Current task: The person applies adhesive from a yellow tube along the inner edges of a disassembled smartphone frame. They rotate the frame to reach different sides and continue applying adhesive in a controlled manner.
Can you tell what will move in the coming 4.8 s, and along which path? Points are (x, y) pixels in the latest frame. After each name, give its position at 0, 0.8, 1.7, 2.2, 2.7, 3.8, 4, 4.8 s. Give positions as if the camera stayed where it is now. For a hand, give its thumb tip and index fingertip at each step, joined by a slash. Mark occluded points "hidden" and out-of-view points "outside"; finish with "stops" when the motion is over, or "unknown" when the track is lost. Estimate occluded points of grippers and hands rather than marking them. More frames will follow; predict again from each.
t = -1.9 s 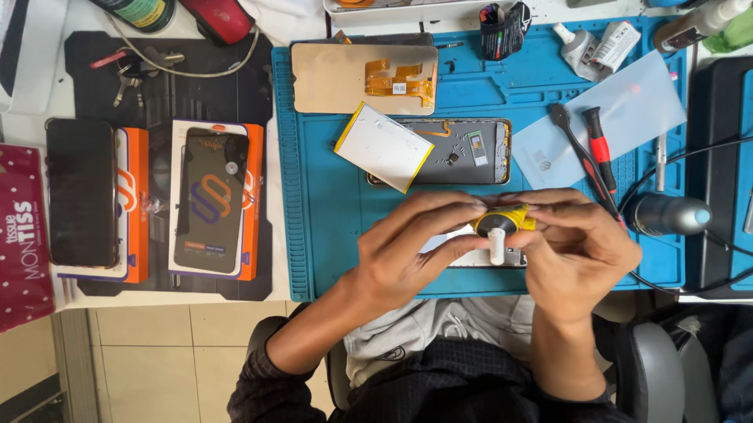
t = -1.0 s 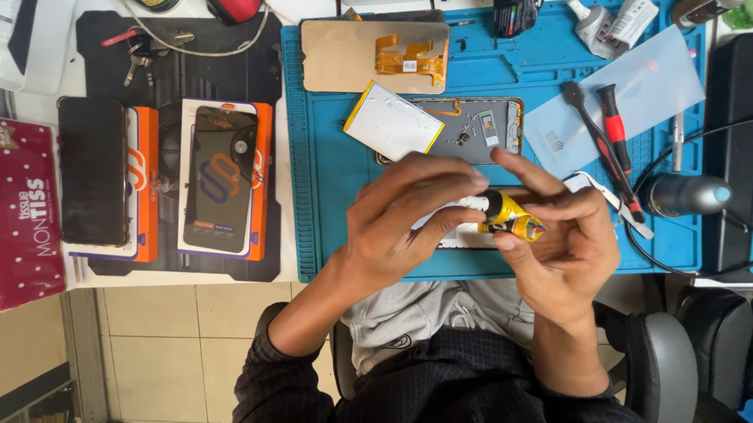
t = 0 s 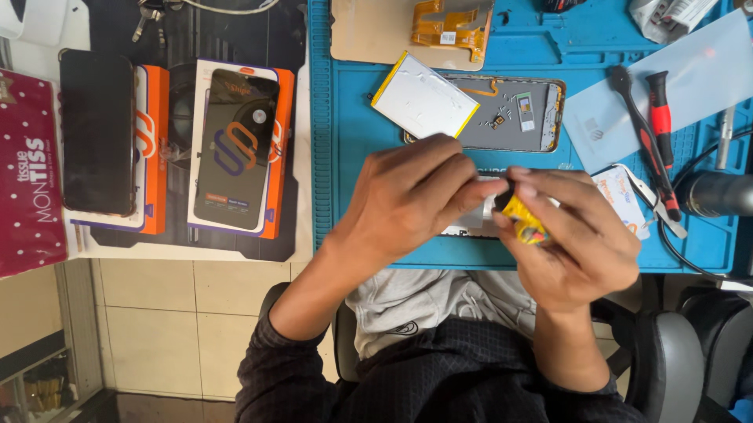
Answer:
yellow adhesive tube: (522, 219) (469, 258) (556, 250) (562, 273) (544, 286) (582, 285) stops
small white tube cap: (488, 204) (431, 231) (391, 160) stops
left hand: (502, 183)/(466, 179) (434, 201)/(409, 251) (401, 191)/(388, 155) (496, 276)/(514, 256) (476, 300)/(477, 261) (522, 297)/(531, 282) (516, 290)/(531, 274) (523, 290)/(526, 280)
right hand: (493, 210)/(526, 187) (454, 268)/(464, 256) (536, 267)/(541, 233) (536, 285)/(553, 246) (515, 289)/(536, 251) (558, 299)/(564, 260) stops

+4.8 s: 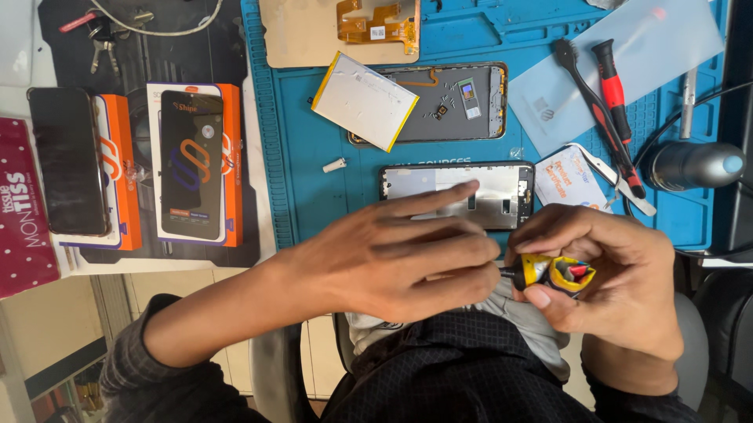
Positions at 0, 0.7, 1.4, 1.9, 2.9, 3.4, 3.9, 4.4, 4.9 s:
yellow adhesive tube: (551, 273) (557, 257) (555, 263) (554, 244) (539, 239) (536, 242) (531, 239) (537, 237) (530, 252)
left hand: (473, 284)/(474, 273) (482, 251)/(476, 247) (488, 257)/(486, 242) (488, 254)/(487, 232) (502, 245)/(501, 211) (497, 249)/(506, 229) (509, 254)/(501, 229) (511, 240)/(522, 211) (462, 267)/(467, 238)
right hand: (525, 286)/(530, 247) (558, 273)/(536, 240) (522, 270)/(538, 241) (544, 256)/(534, 233) (553, 244)/(521, 232) (550, 246)/(518, 227) (547, 234)/(511, 224) (553, 229)/(514, 215) (530, 249)/(506, 239)

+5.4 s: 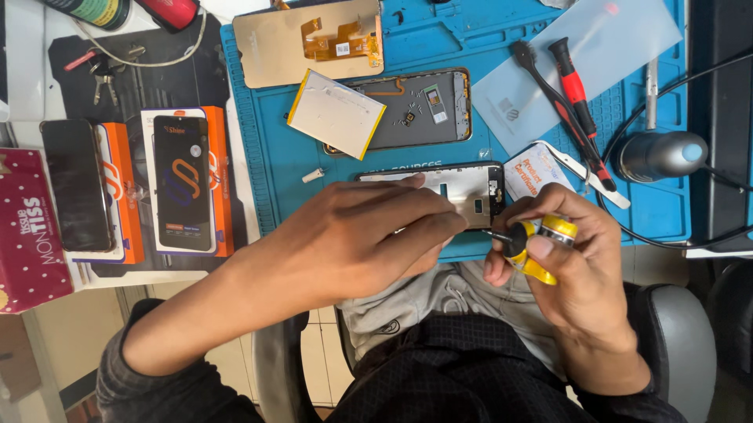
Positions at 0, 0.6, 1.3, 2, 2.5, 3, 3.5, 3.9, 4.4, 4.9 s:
yellow adhesive tube: (537, 244) (513, 251) (528, 254) (518, 253) (522, 257) (518, 259) (516, 260) (529, 254) (521, 255) (527, 295)
left hand: (440, 249)/(454, 221) (419, 262)/(419, 247) (444, 255)/(464, 239) (439, 263)/(449, 251) (447, 262)/(460, 245) (456, 276)/(457, 272) (461, 267)/(462, 243) (458, 253)/(460, 233) (451, 258)/(456, 225) (440, 233)/(442, 219)
right hand: (533, 238)/(526, 228) (493, 256)/(498, 236) (510, 259)/(516, 239) (502, 259)/(502, 239) (518, 257)/(498, 247) (512, 258)/(498, 246) (516, 255)/(496, 248) (532, 252)/(502, 242) (501, 267)/(514, 235) (489, 279)/(545, 258)

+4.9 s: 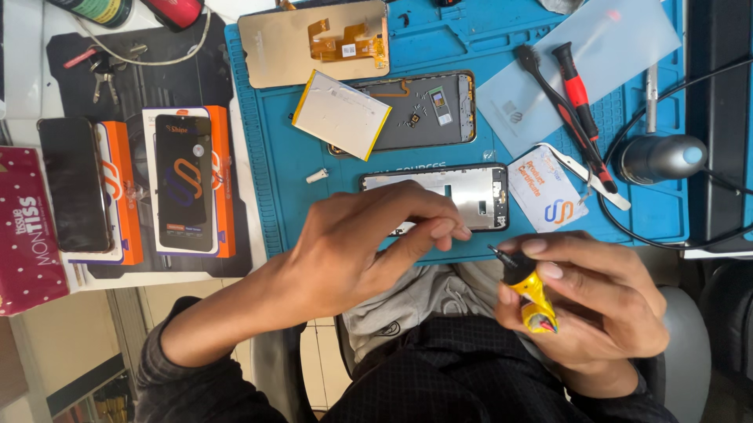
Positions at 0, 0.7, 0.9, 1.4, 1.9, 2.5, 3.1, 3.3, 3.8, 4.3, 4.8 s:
yellow adhesive tube: (531, 294) (506, 295) (503, 299) (511, 295) (511, 291) (541, 280) (497, 300) (538, 306) (524, 314) (531, 309) (561, 304)
left hand: (445, 232)/(448, 218) (446, 265)/(462, 250) (458, 258)/(468, 248) (450, 238)/(471, 238) (434, 238)/(447, 237) (434, 227)/(445, 222) (444, 297)/(431, 278) (434, 258)/(426, 252) (472, 296)/(473, 285) (464, 305)/(461, 275) (478, 285)/(473, 277)
right hand: (493, 278)/(549, 256) (481, 299)/(513, 278) (479, 309)/(511, 274) (478, 298)/(518, 267) (486, 300)/(524, 269) (503, 268)/(552, 246) (490, 310)/(497, 284) (527, 284)/(539, 273) (517, 315)/(525, 292) (523, 303)/(540, 284) (519, 289)/(565, 268)

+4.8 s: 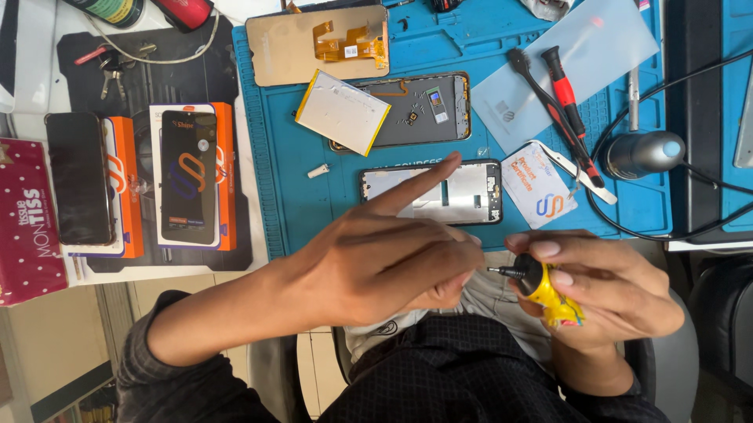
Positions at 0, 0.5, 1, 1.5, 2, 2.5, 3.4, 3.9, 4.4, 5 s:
yellow adhesive tube: (548, 291) (546, 277) (524, 263) (539, 272) (553, 256) (541, 257) (482, 240) (413, 226) (410, 245) (412, 251)
left hand: (471, 269)/(466, 261) (474, 292)/(478, 258) (452, 244)/(450, 232) (469, 253)/(473, 236) (447, 241)/(440, 237) (474, 286)/(463, 247) (314, 218)/(276, 234) (307, 206)/(297, 214) (327, 204)/(302, 184) (389, 264)/(365, 188)
right hand: (509, 279)/(551, 257) (509, 280)/(549, 243) (492, 259)/(533, 238) (499, 274)/(542, 244) (527, 269)/(555, 241) (520, 268)/(542, 242) (463, 253)/(475, 218) (410, 232)/(405, 208) (424, 247)/(404, 225) (427, 251)/(405, 228)

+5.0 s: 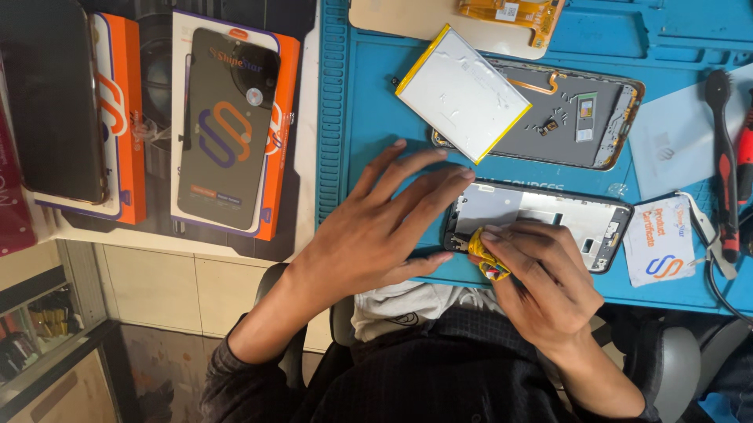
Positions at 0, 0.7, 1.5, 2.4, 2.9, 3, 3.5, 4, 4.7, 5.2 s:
yellow adhesive tube: (486, 255) (487, 261) (491, 256) (488, 259) (489, 259) (489, 259) (489, 255) (486, 259) (619, 280) outside
small white tube cap: hidden hidden (402, 202) (361, 115) stops
black smartphone frame with silver plate: (538, 226) (538, 226) (538, 226) (538, 226) (538, 226) (538, 226) (538, 226) (538, 226) (543, 228) (604, 247)
left hand: (455, 265)/(461, 174) (442, 258)/(472, 176) (381, 176)/(367, 184) (372, 163)/(372, 155) (380, 164)/(374, 141) (381, 164)/(376, 142) (386, 167)/(383, 145) (397, 172)/(399, 162) (473, 205)/(462, 162) (506, 184)/(517, 171)
right hand: (498, 255)/(492, 231) (491, 257)/(492, 237) (496, 252)/(497, 232) (495, 256)/(492, 237) (496, 256)/(492, 236) (497, 258)/(491, 236) (489, 254)/(492, 232) (496, 258)/(491, 237) (592, 277)/(617, 255) outside

